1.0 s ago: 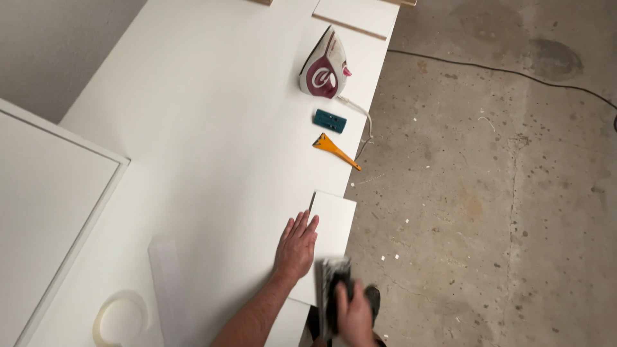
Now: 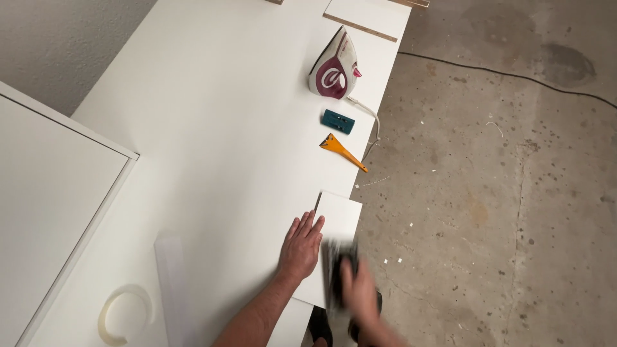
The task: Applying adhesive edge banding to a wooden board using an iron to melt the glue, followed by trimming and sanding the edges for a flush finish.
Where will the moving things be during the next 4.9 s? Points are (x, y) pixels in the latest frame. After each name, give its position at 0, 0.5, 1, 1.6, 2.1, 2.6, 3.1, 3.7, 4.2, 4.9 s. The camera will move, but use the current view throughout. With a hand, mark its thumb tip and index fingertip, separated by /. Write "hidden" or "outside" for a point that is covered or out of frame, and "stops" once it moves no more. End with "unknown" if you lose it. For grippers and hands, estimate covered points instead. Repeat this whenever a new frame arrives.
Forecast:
black-handled sanding block: (341, 273) (267, 178) stops
orange scraper: (342, 151) (342, 151) (341, 147) (332, 309) (359, 225) (363, 215) (345, 276) (352, 260) (355, 284) (367, 218)
right hand: (345, 258)/(349, 261) (259, 166)/(268, 166) (338, 156)/(345, 153) (332, 297)/(325, 300) (361, 208)/(353, 211) (356, 225)/(353, 218) (340, 286)/(337, 279) (345, 289)/(342, 270) (338, 276)/(347, 282) (359, 208)/(361, 217)

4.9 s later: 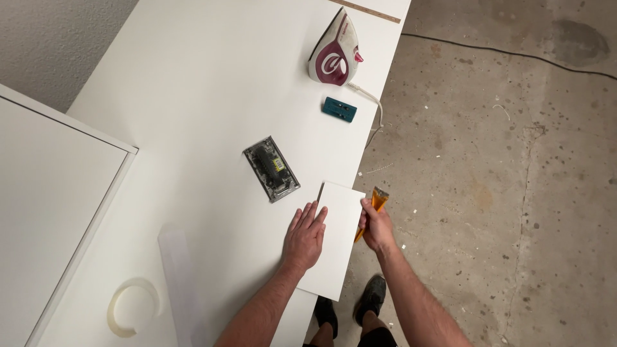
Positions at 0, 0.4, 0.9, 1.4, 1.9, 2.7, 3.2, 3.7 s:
black-handled sanding block: (271, 169) (271, 169) (271, 169) (271, 169) (267, 166) (361, 208) (364, 216) (360, 231)
orange scraper: (372, 210) (362, 246) (353, 306) (353, 150) (344, 133) stops
right hand: (365, 200)/(366, 209) (355, 234)/(357, 242) (341, 290)/(347, 300) (350, 156)/(357, 148) (265, 162)/(270, 148) (363, 218)/(371, 211) (369, 223)/(374, 218) (367, 236)/(372, 229)

